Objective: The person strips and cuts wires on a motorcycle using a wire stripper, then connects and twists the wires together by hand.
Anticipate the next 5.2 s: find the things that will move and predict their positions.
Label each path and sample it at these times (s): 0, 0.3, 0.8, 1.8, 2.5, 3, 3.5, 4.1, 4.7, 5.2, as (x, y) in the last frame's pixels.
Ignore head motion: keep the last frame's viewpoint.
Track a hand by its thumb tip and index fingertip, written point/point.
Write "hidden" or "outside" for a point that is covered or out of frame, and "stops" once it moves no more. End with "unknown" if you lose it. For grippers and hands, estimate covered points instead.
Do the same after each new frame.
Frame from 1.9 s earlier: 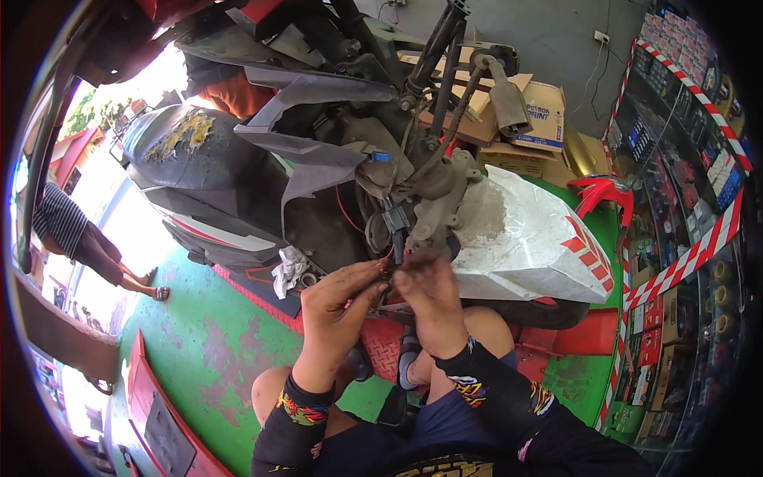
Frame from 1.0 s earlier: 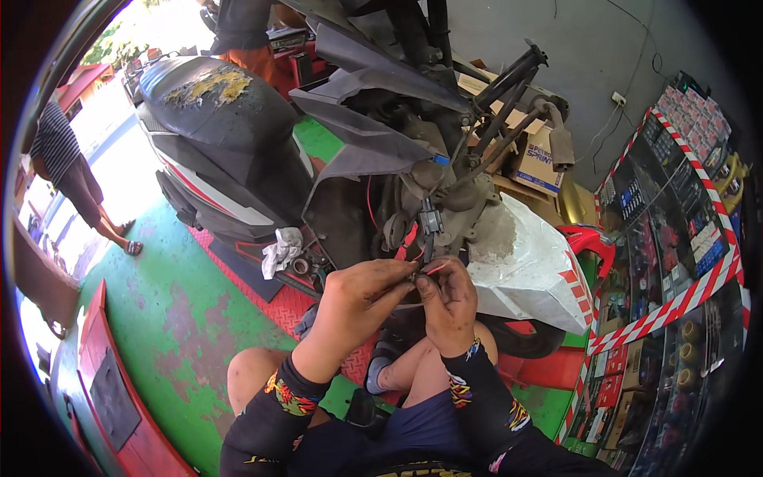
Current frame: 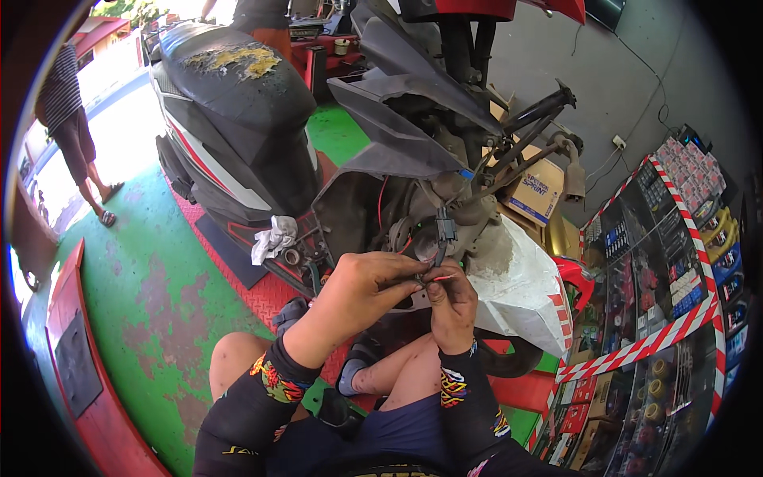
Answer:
wire harness with connectors and red wires: (429, 274) (430, 276) (428, 273) (416, 277) (419, 280) (428, 260) (436, 259) (434, 268) stops
left hand: (413, 287)/(421, 266) (416, 288)/(424, 266) (412, 285)/(409, 242) (406, 289)/(408, 271) (412, 297)/(410, 273) (406, 275)/(406, 268) (407, 281)/(412, 270) (417, 278)/(418, 274) (421, 277)/(421, 275) (416, 284)/(414, 273)
right hand: (421, 285)/(423, 278) (424, 285)/(430, 279) (421, 285)/(432, 277) (424, 289)/(420, 275) (424, 304)/(421, 275) (434, 254)/(422, 256) (428, 264)/(423, 260) (442, 260)/(429, 262) (445, 254)/(436, 264) (444, 261)/(427, 261)

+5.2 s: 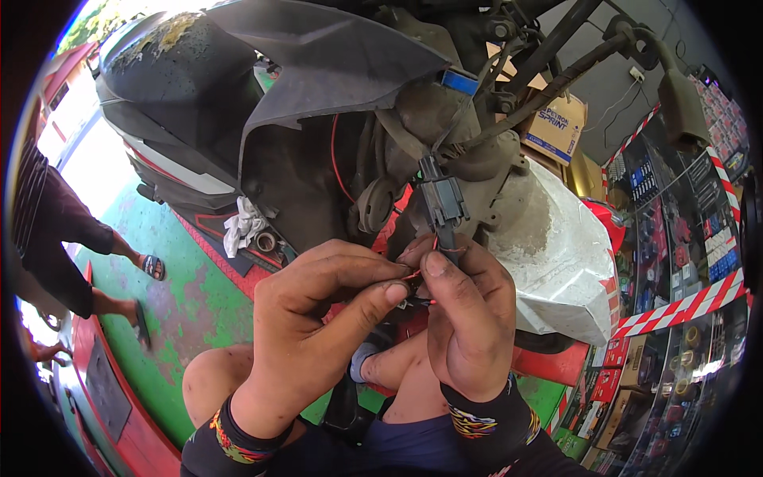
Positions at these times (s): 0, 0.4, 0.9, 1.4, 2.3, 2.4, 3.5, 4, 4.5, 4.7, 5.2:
green-handled wire stripper: hidden hidden (287, 267) (287, 267) (287, 267) (287, 267) (334, 346) (398, 386) (442, 331) (439, 339) (425, 323)
wire harness with connectors and red wires: (424, 270) (422, 274) (416, 276) (420, 265) (442, 277) (435, 265) (356, 238) (379, 251) (392, 259) (388, 264) (385, 271)
left hand: (396, 296)/(391, 278) (388, 286)/(398, 276) (363, 275)/(398, 274) (396, 283)/(398, 276) (421, 277)/(422, 254) (420, 271)/(420, 249) (336, 236)/(342, 217) (361, 254)/(367, 245) (368, 273)/(366, 254) (366, 277)/(360, 256) (368, 283)/(363, 263)
right hand: (438, 260)/(412, 257) (440, 259)/(415, 251) (436, 257)/(420, 247) (433, 261)/(413, 245) (345, 301)/(340, 274) (295, 310)/(305, 271) (346, 359)/(341, 301) (427, 437)/(376, 334) (479, 384)/(428, 333) (468, 384)/(415, 327) (457, 374)/(413, 330)

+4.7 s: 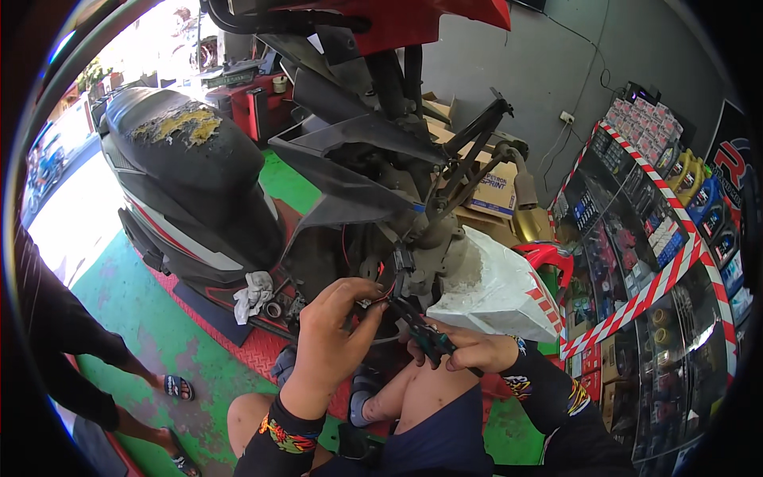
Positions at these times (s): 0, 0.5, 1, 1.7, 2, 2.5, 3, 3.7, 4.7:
green-handled wire stripper: (423, 334) (414, 323) (409, 319) (407, 317) (412, 323) (460, 324) (438, 331) (432, 332) (427, 331)
wire harness with connectors and red wires: (389, 297) (387, 302) (387, 301) (388, 302) (387, 303) (394, 305) (401, 311) (399, 308) (391, 306)
left hand: (376, 307)/(375, 293) (377, 312)/(375, 299) (380, 312)/(378, 300) (385, 314)/(379, 303) (378, 310)/(377, 296) (379, 317)/(381, 297) (391, 333)/(390, 312) (388, 334)/(383, 316) (382, 332)/(377, 316)
right hand: (448, 367)/(406, 343) (439, 358)/(406, 343) (433, 356)/(397, 321) (428, 350)/(392, 324) (433, 355)/(390, 330) (463, 345)/(455, 303) (451, 356)/(456, 315) (437, 354)/(444, 312) (434, 360)/(441, 313)

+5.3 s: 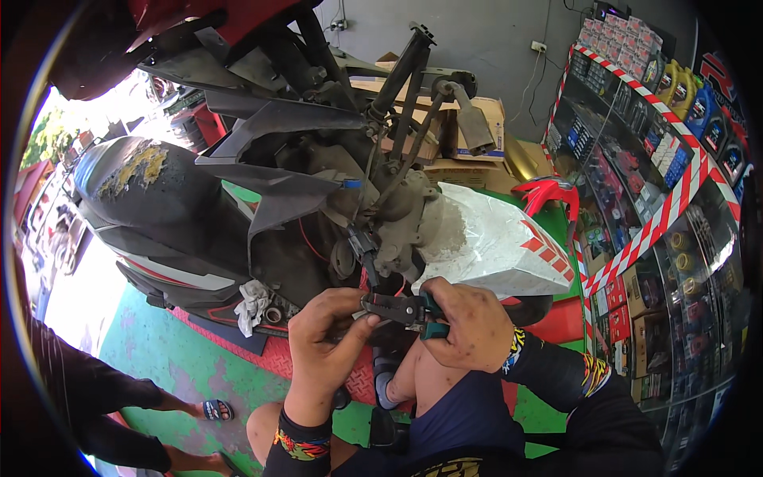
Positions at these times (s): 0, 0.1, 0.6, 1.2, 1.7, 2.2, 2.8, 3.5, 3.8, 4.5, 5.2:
green-handled wire stripper: (410, 312) (411, 314) (492, 251) (431, 350) (395, 343) (389, 345) (376, 338) (433, 375) (468, 291) (466, 241) (472, 286)
wire harness with connectors and red wires: (370, 290) (371, 288) (356, 299) (365, 300) (353, 297) (353, 297) (353, 297) (353, 297) (361, 296) (371, 284) (355, 292)
left hand: (372, 319)/(362, 310) (370, 316)/(358, 307) (348, 318)/(340, 310) (351, 310)/(355, 290) (334, 317)/(312, 282) (358, 362)/(351, 357) (351, 378)/(350, 342) (307, 322)/(304, 298) (347, 293)/(355, 275) (365, 270)/(367, 249) (341, 276)/(339, 259)
right hand: (428, 338)/(427, 288) (426, 340)/(422, 294) (489, 283)/(489, 261) (451, 360)/(444, 327) (428, 358)/(406, 307) (424, 358)/(399, 316) (397, 353)/(390, 312) (417, 386)/(420, 340) (465, 315)/(462, 251) (480, 259)/(461, 200) (436, 313)/(440, 256)

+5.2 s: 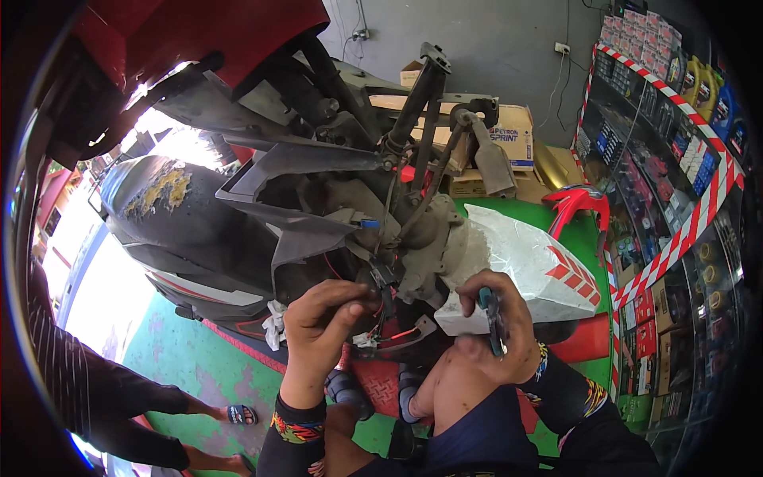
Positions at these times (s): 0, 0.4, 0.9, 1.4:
green-handled wire stripper: (492, 320) (511, 299) (516, 246) (499, 250)
wire harness with connectors and red wires: (377, 322) (388, 310) (387, 294) (382, 307)
left hand: (363, 308)/(361, 290) (384, 315)/(379, 288) (386, 302)/(370, 279) (373, 298)/(370, 293)
right hand: (455, 346)/(461, 289) (486, 335)/(501, 264) (511, 282)/(525, 222) (497, 280)/(506, 227)

